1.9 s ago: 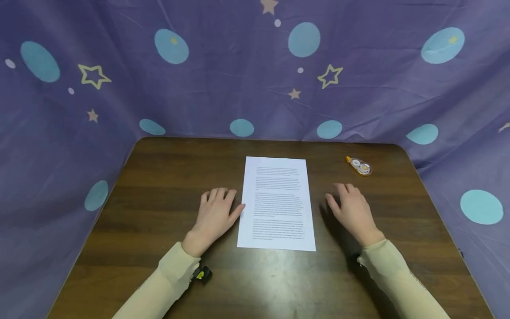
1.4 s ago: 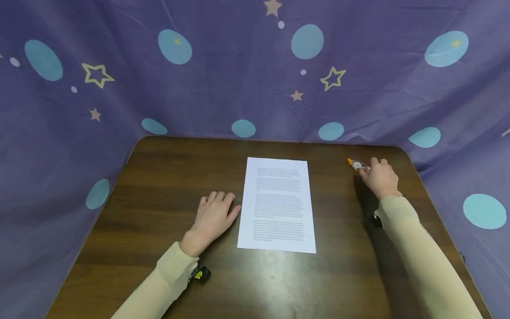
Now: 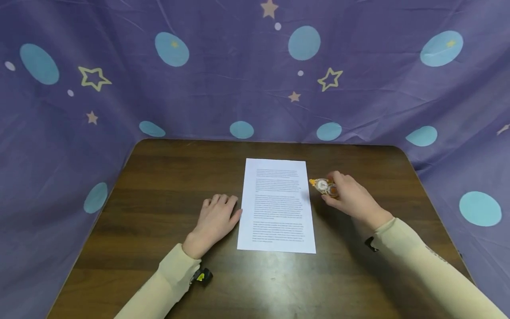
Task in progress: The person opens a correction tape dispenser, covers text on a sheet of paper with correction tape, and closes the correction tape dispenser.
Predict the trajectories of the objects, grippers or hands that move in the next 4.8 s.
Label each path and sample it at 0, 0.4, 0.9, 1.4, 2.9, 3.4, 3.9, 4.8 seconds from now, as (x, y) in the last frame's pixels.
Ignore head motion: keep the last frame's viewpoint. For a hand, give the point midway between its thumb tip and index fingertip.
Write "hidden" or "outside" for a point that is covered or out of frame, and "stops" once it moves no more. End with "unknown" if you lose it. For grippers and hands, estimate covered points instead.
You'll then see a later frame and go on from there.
orange and clear correction tape dispenser: (324, 186) (304, 191) (294, 197) (295, 198) (293, 174) (273, 163) (262, 162) (259, 164)
left hand: (232, 205) (233, 203) (260, 207) (277, 201) (252, 191) (251, 190) (249, 188) unknown
right hand: (320, 188) (299, 196) (294, 200) (294, 200) (285, 177) (266, 166) (255, 166) (254, 167)

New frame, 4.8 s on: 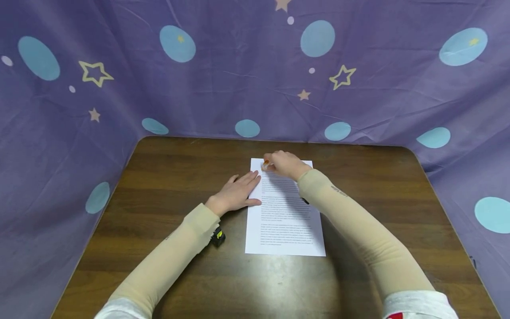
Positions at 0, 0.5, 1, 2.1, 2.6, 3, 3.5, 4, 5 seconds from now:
orange and clear correction tape dispenser: (267, 165) (269, 165) (270, 165) (282, 165) (288, 165) (292, 165) (297, 166) (301, 166) (310, 167)
right hand: (261, 167) (262, 169) (264, 169) (274, 171) (280, 170) (285, 171) (290, 170) (296, 170) (306, 169)

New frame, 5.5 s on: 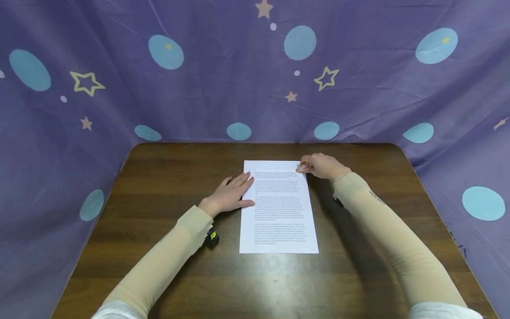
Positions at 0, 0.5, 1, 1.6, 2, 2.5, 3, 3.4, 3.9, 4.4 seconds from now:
orange and clear correction tape dispenser: (303, 167) (298, 165) (282, 167) (277, 168) stops
right hand: (297, 169) (292, 168) (276, 171) (270, 172) (269, 172) (270, 172) (271, 172) (273, 173) (274, 173) (270, 171)

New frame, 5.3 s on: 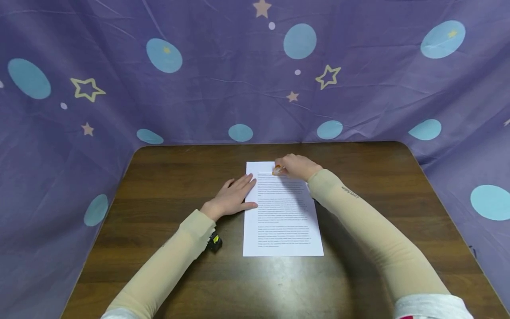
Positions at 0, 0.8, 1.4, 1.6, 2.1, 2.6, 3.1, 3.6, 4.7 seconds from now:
orange and clear correction tape dispenser: (278, 169) (282, 169) (287, 168) (289, 169) (294, 169) (300, 169) (305, 169) stops
right hand: (272, 173) (277, 173) (282, 173) (283, 173) (289, 172) (295, 172) (300, 172) (301, 172) (297, 168)

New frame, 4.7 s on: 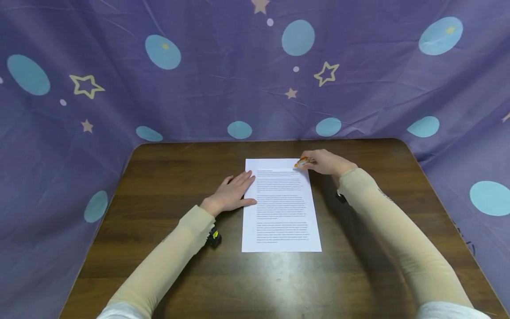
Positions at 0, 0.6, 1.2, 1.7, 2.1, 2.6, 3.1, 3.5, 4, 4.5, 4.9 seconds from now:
orange and clear correction tape dispenser: (302, 163) (289, 168) (276, 169) (271, 170) (265, 170) (265, 170) (266, 170) (272, 169) (278, 169) (284, 169) (291, 169)
right hand: (296, 165) (283, 170) (269, 173) (264, 173) (259, 173) (260, 174) (261, 173) (268, 174) (273, 174) (279, 174) (286, 174)

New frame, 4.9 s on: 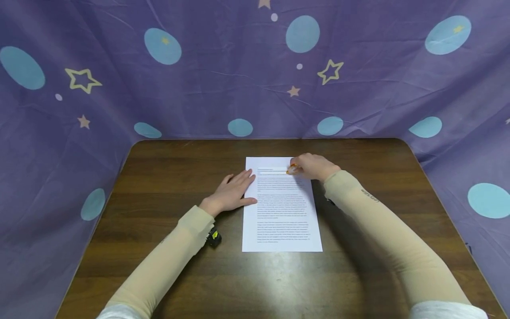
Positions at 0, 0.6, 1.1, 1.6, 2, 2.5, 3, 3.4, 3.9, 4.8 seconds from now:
orange and clear correction tape dispenser: (292, 168) (304, 169) (309, 169) (301, 166) (279, 170) (264, 171) (262, 170) (266, 170) (268, 171) (262, 171)
right hand: (287, 173) (299, 171) (305, 171) (297, 169) (273, 173) (258, 174) (257, 174) (261, 174) (262, 175) (257, 174)

